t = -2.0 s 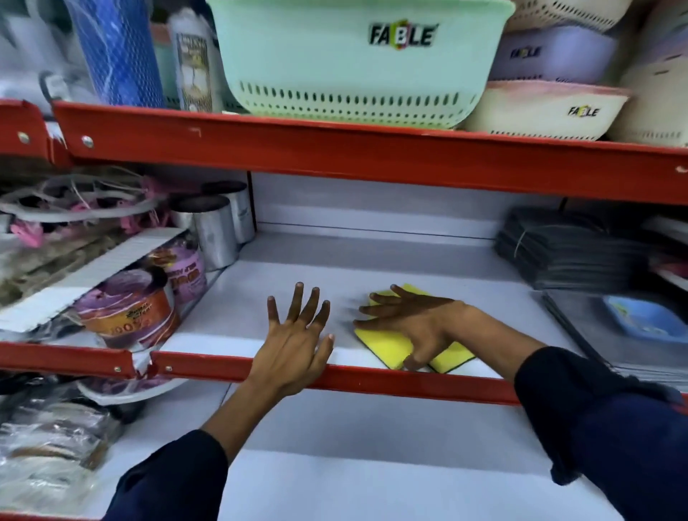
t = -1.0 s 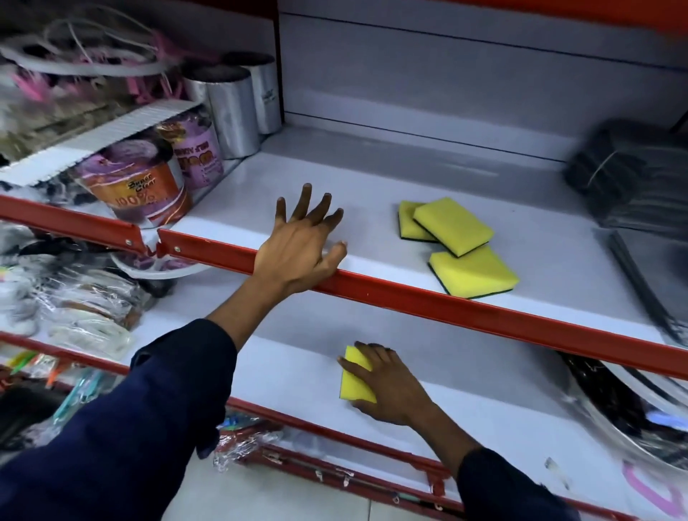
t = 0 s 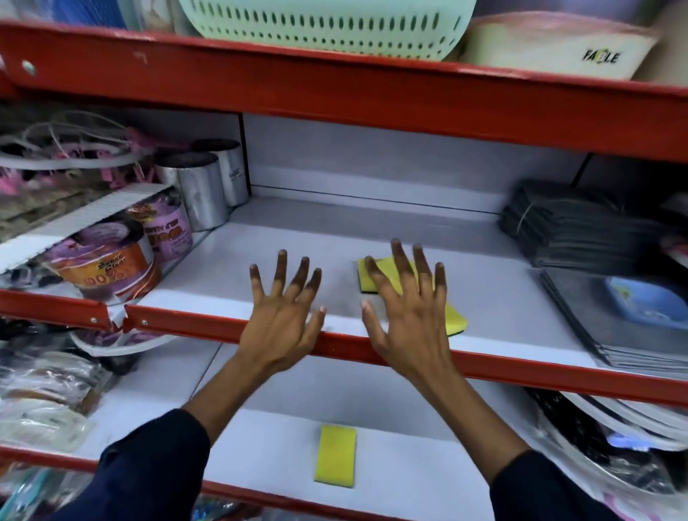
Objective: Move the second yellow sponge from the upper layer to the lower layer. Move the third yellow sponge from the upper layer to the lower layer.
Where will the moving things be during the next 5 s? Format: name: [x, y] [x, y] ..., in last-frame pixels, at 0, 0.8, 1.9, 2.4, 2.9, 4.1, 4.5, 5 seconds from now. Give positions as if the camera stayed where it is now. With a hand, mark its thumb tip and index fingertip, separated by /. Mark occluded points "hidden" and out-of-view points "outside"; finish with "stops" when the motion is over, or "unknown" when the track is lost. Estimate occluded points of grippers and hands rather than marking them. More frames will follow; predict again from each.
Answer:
yellow sponge: [396, 276] [407, 278] [385, 450] [398, 466] stops
yellow sponge: [447, 318] [447, 318] [447, 318] [447, 318] [418, 312] [444, 471] [419, 474] [431, 480]
left hand: [323, 307]/[316, 271] [337, 313]/[331, 282] [335, 316]/[331, 288] [333, 317]/[334, 287] [333, 317]/[334, 287] [376, 328]/[373, 301] stops
right hand: [367, 301]/[373, 258] [390, 291]/[402, 241] [363, 447]/[383, 414] [401, 378]/[401, 350] [392, 313]/[418, 281] [435, 497]/[422, 438] [411, 503]/[397, 444] [431, 398]/[429, 362]

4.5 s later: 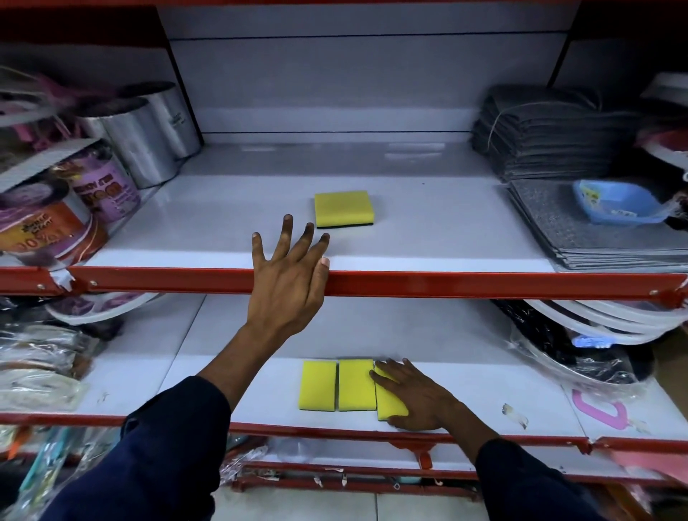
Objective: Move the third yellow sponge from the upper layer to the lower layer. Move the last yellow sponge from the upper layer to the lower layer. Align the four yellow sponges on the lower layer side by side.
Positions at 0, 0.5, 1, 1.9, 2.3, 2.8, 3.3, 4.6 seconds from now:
yellow sponge: [357, 385] [357, 385] [357, 385] [357, 385] [357, 385] [357, 385] [355, 379] [347, 394]
yellow sponge: [392, 392] [389, 394] [389, 394] [389, 394] [389, 394] [389, 394] [397, 391] [385, 405]
yellow sponge: [344, 208] [344, 208] [344, 208] [410, 232] [432, 349] [431, 381] [430, 389] [421, 406]
left hand: [322, 257]/[322, 235] [317, 259]/[320, 236] [313, 262]/[317, 236] [313, 263]/[314, 235] [314, 263]/[313, 237] [320, 264]/[314, 232] [385, 405]/[389, 374] [366, 393]/[373, 369]
right hand: [387, 417]/[373, 369] [383, 320]/[376, 285] [344, 234]/[352, 184] [387, 247]/[412, 188] [413, 362]/[430, 321] [415, 383]/[436, 360] [441, 397]/[428, 367] [419, 414]/[414, 387]

